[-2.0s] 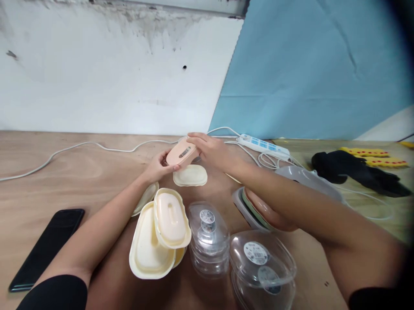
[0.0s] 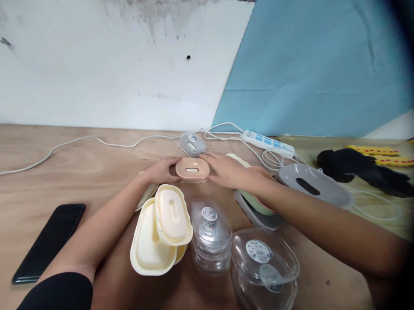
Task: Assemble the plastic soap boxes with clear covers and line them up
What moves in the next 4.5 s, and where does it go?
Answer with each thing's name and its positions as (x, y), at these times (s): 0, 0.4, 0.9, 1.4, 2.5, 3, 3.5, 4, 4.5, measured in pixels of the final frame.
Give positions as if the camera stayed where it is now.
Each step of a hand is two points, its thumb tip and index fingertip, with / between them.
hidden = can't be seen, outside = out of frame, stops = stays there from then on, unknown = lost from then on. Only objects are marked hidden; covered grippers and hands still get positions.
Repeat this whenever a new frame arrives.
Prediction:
pink slotted soap box insert: (192, 170) (192, 169) (191, 170) (191, 170) (186, 169) (188, 170) (187, 169) (165, 155) (175, 152)
clear soap box cover with sticker: (210, 220) (210, 220) (211, 209) (241, 131) (188, 167) (189, 167) (186, 166) (165, 152) (174, 150)
left hand: (181, 181)/(183, 159) (182, 181)/(183, 160) (181, 181)/(184, 160) (181, 181)/(182, 159) (182, 181)/(183, 156) (183, 180)/(183, 157) (177, 180)/(179, 152) (159, 166)/(155, 146) (175, 160)/(162, 155)
right hand: (209, 176)/(197, 157) (219, 217)/(191, 207) (224, 210)/(204, 193) (262, 129)/(239, 122) (192, 182)/(187, 150) (196, 186)/(186, 156) (252, 154)/(250, 117) (278, 152)/(280, 112) (283, 158)/(280, 116)

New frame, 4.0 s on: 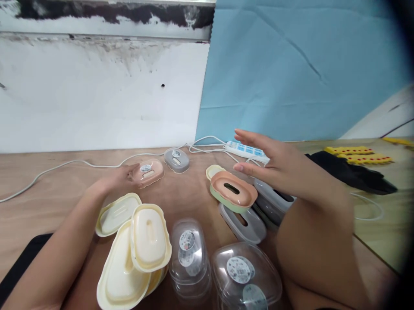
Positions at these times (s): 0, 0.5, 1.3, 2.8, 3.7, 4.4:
pink slotted soap box insert: (148, 173) (156, 170) (164, 155) (164, 160) stops
clear soap box cover with sticker: (148, 171) (155, 167) (164, 154) (164, 157) stops
cream soap box base: (118, 214) (118, 214) (118, 214) (118, 214) (180, 190) hidden
left hand: (141, 185)/(139, 165) (156, 178)/(145, 174) (179, 173)/(180, 155) (137, 198)/(133, 197) (182, 203)/(183, 187) unknown
right hand: (235, 165)/(231, 130) (237, 171)/(231, 134) (244, 169)/(236, 132) (222, 174)/(213, 143) (214, 185)/(216, 169) (214, 175)/(212, 163)

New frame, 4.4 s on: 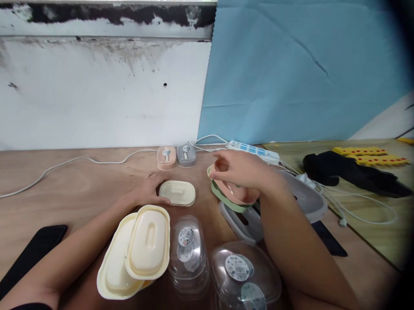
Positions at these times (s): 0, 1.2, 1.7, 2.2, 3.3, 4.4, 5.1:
cream soap box base: hidden (175, 203) (175, 203) (175, 194) hidden hidden hidden
pink slotted soap box insert: (234, 189) (177, 186) (173, 190) (173, 181) (176, 177) stops
clear soap box cover with sticker: (187, 242) (187, 242) (187, 242) (187, 242) (187, 242) (187, 242) (185, 250)

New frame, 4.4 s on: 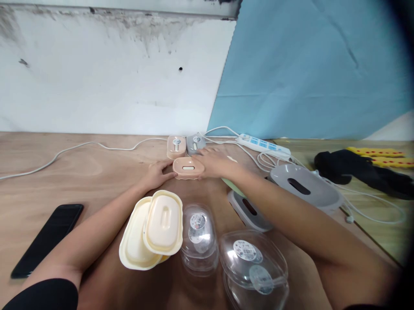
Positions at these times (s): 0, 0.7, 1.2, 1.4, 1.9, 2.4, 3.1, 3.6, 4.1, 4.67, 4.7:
pink slotted soap box insert: (188, 167) (190, 167) (189, 167) (188, 167) (186, 170) (186, 170) (186, 167) (176, 170) (161, 161) (154, 147) (155, 147)
clear soap box cover with sticker: (198, 227) (196, 233) (210, 207) (211, 177) (181, 149) (188, 160) (187, 165) (177, 167) (160, 158) (154, 144) (154, 144)
left hand: (177, 173)/(178, 161) (176, 172)/(177, 162) (176, 175)/(177, 162) (173, 172)/(172, 160) (174, 151)/(172, 144) (178, 160)/(176, 151) (178, 166)/(179, 157) (172, 162)/(170, 159) (169, 167)/(164, 157) (158, 157)/(158, 147) (159, 158)/(158, 147)
right hand: (198, 179)/(193, 161) (204, 263)/(182, 196) (218, 237)/(198, 188) (211, 192)/(203, 161) (179, 171)/(185, 138) (193, 171)/(194, 151) (194, 178)/(195, 163) (184, 175)/(184, 170) (194, 176)/(190, 160) (220, 179)/(225, 170) (220, 180)/(225, 172)

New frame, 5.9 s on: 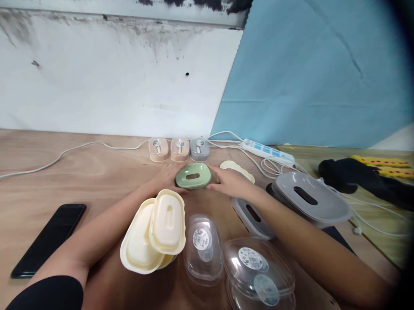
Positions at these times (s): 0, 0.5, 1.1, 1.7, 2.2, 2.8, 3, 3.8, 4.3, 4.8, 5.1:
green slotted soap box insert: (193, 177) (193, 179) (191, 174) (181, 163) (181, 163) (185, 167) (185, 167) (194, 159) (198, 155) (193, 163) (192, 170)
cream soap box base: (168, 220) (168, 220) (168, 220) (197, 177) (186, 169) (189, 183) (192, 188) (194, 180) (193, 182) (191, 186) (191, 186)
left hand: (187, 193)/(189, 162) (185, 195)/(187, 166) (182, 186)/(184, 166) (179, 164)/(180, 169) (182, 170)/(173, 175) (185, 184)/(181, 184) (185, 195)/(183, 191) (184, 170)/(175, 172) (184, 195)/(180, 187) (182, 175)/(180, 151) (181, 181)/(182, 159)
right hand: (207, 187)/(202, 164) (198, 200)/(187, 185) (178, 199)/(176, 200) (213, 168)/(209, 162) (206, 168)/(205, 168) (189, 177)/(188, 157) (192, 179)/(189, 163) (201, 172)/(200, 148) (201, 161)/(207, 145) (200, 173)/(202, 148) (205, 181)/(197, 157)

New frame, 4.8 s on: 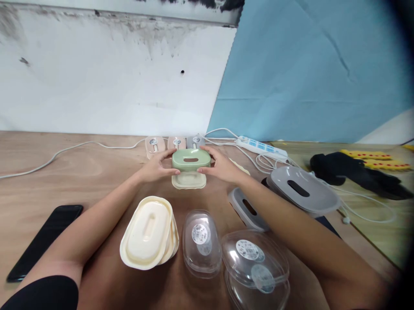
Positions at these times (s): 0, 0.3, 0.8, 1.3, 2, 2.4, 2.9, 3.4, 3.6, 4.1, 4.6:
green slotted soap box insert: (191, 159) (190, 167) (191, 173) (189, 175) (171, 166) (169, 166) (174, 167) (177, 167) (179, 166) (186, 168) (186, 169)
clear soap box cover with sticker: (201, 239) (201, 239) (201, 239) (201, 239) (201, 239) (201, 239) (201, 239) (200, 238) (196, 227) (196, 219) (193, 163)
left hand: (180, 173)/(177, 149) (180, 178)/(180, 157) (178, 186)/(182, 165) unknown
right hand: (198, 170)/(199, 146) (203, 178)/(195, 155) (201, 187)/(192, 163) (198, 189)/(191, 163) (213, 186)/(204, 165) (226, 179)/(218, 156) (228, 250)/(198, 208) (224, 252)/(186, 214) (213, 241)/(187, 207) (215, 239)/(186, 200) (197, 180)/(195, 152)

